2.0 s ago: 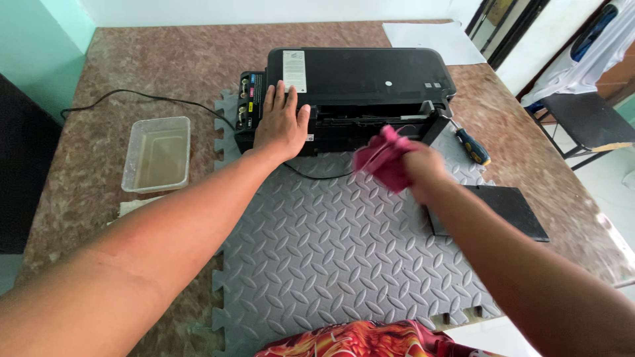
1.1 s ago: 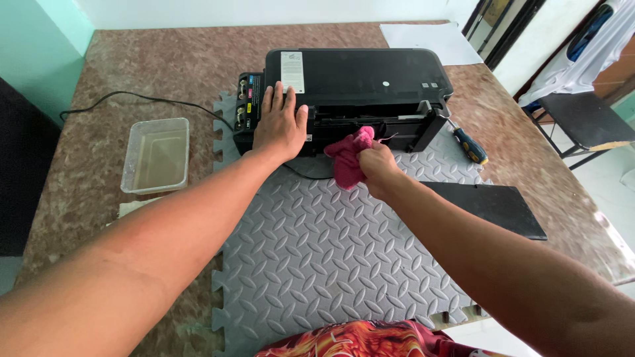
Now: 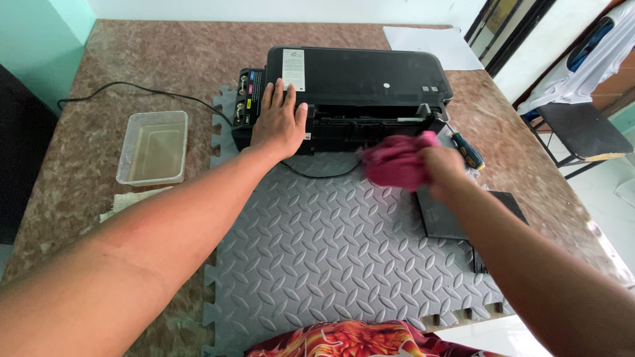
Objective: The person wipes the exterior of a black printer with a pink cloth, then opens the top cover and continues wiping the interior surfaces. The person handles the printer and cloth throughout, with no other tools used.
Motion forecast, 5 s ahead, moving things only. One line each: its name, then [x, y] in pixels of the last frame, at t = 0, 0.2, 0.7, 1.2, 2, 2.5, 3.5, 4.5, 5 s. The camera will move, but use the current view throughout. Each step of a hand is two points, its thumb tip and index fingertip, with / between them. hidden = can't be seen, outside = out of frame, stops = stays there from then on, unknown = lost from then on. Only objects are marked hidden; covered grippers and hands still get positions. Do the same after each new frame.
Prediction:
pink cloth: [397, 162] [457, 147] [431, 111] [432, 113] [391, 88] [394, 71] [445, 125] [411, 151] [401, 152]
right hand: [420, 152]/[419, 152] [482, 130]/[481, 127] [440, 105]/[437, 110] [446, 108]/[436, 110] [378, 114]/[365, 94] [365, 87]/[362, 65] [453, 114]/[448, 116] [439, 128]/[437, 125] [415, 132]/[414, 125]

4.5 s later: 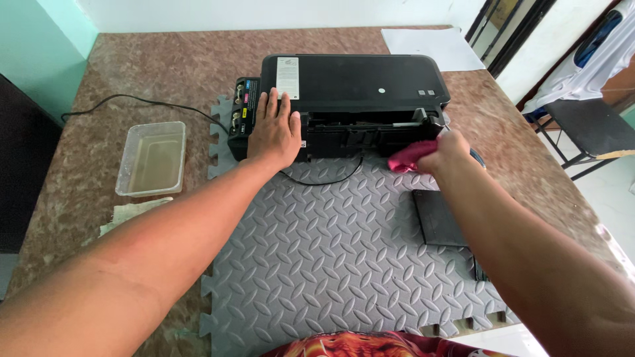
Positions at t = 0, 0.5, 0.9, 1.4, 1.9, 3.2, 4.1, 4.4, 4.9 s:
pink cloth: [411, 156] [401, 157] [398, 152] [407, 152] [404, 144] [316, 153] [311, 137] [314, 141] [314, 148]
right hand: [439, 132]/[437, 129] [415, 136]/[414, 129] [413, 135]/[409, 133] [429, 135]/[428, 137] [415, 140]/[418, 131] [326, 146]/[312, 138] [322, 126]/[320, 122] [324, 134]/[315, 128] [318, 134]/[310, 132]

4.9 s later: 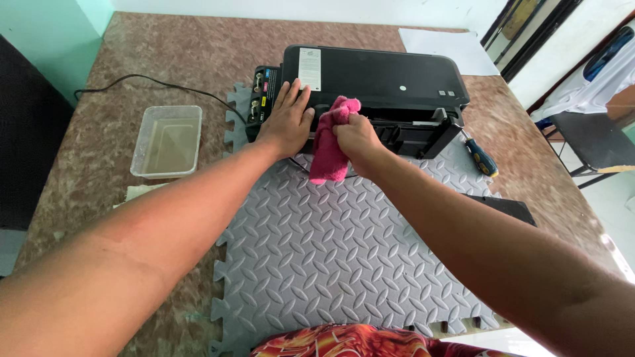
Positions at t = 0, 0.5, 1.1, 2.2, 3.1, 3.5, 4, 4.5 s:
pink cloth: [330, 142] [321, 135] [345, 138] [461, 137] [456, 136] [438, 129] [356, 95] [471, 77]
right hand: [335, 128]/[327, 126] [330, 134]/[328, 123] [356, 115]/[347, 112] [461, 122]/[456, 123] [457, 108]/[455, 108] [430, 102]/[435, 104] [358, 116]/[351, 107] [499, 61]/[490, 54]

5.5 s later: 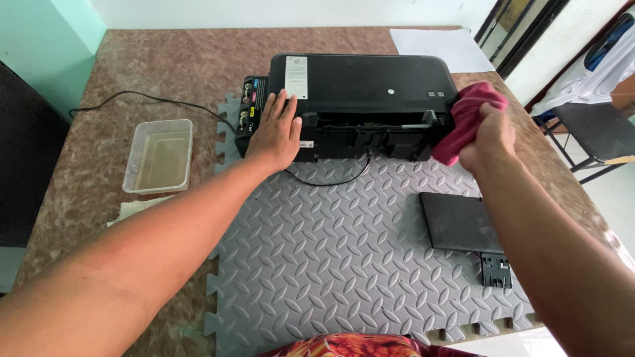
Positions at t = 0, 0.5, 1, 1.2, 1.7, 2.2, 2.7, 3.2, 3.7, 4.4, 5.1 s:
pink cloth: [467, 121] [424, 163] [338, 174] [324, 171] [271, 116] [278, 82] [281, 52] [284, 87] [282, 76] [255, 82] [246, 154]
left hand: [298, 120]/[292, 96] [296, 119]/[291, 96] [328, 157]/[315, 133] [319, 159]/[315, 144] [268, 110]/[253, 100] [277, 82]/[268, 86] [277, 45]/[260, 37] [288, 93]/[272, 76] [282, 78]/[276, 69] [257, 86]/[254, 84] [244, 122]/[239, 129]
right hand: [488, 108]/[481, 102] [451, 143]/[445, 137] [346, 144]/[336, 144] [319, 139]/[311, 141] [322, 92]/[332, 75] [321, 102]/[339, 76] [318, 107]/[339, 77] stops

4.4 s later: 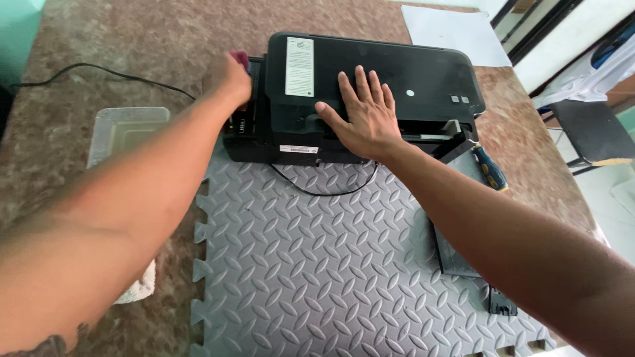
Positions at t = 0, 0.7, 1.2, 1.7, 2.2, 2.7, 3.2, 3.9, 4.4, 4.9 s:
pink cloth: [239, 61] [227, 151] [228, 103] [247, 52] [247, 65] [217, 108] [232, 145] [310, 175] [354, 192] [355, 176]
left hand: [242, 67]/[238, 63] [225, 114]/[219, 119] [233, 112]/[226, 104] [249, 44]/[250, 46] [251, 51]/[247, 50] [209, 104]/[210, 109] [238, 145]/[215, 148] [299, 169]/[287, 157] [353, 171]/[352, 170] [309, 198]/[310, 196]
right hand: [320, 109]/[345, 74] [318, 111]/[343, 73] [317, 110]/[341, 74] [317, 109]/[342, 72] [320, 108]/[345, 73] [318, 109]/[342, 74] [317, 110]/[341, 73] [393, 131]/[386, 124] [364, 175]/[353, 175] [348, 193]/[358, 180]

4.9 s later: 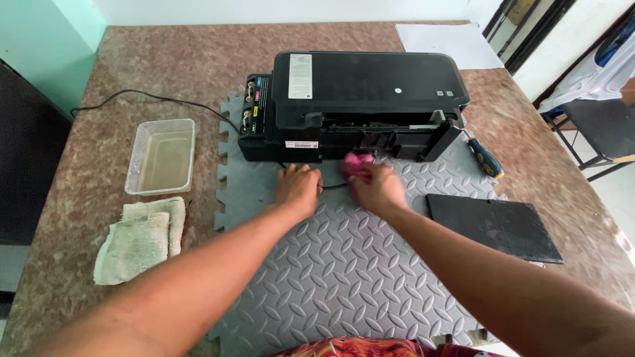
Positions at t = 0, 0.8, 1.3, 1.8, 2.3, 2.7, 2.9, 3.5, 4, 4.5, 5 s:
pink cloth: [356, 166] [324, 177] [310, 174] [330, 170] [365, 168] [393, 163] [368, 171] [366, 185] [366, 169] [418, 163] [407, 165]
left hand: [316, 189]/[317, 187] [314, 184]/[311, 177] [298, 178]/[297, 159] [292, 173]/[293, 161] [278, 155]/[283, 154] [284, 115]/[282, 103] [311, 121]/[303, 105] [308, 122]/[304, 109] [305, 121]/[301, 107] [304, 126]/[301, 106] [300, 134]/[302, 105]
right hand: [351, 181]/[360, 170] [333, 187]/[334, 172] [311, 184]/[313, 170] [336, 185]/[338, 167] [364, 160]/[372, 159] [395, 153]/[396, 152] [368, 155]/[373, 158] [355, 172]/[379, 169] [362, 161]/[368, 157] [433, 150]/[433, 159] [425, 148]/[421, 156]

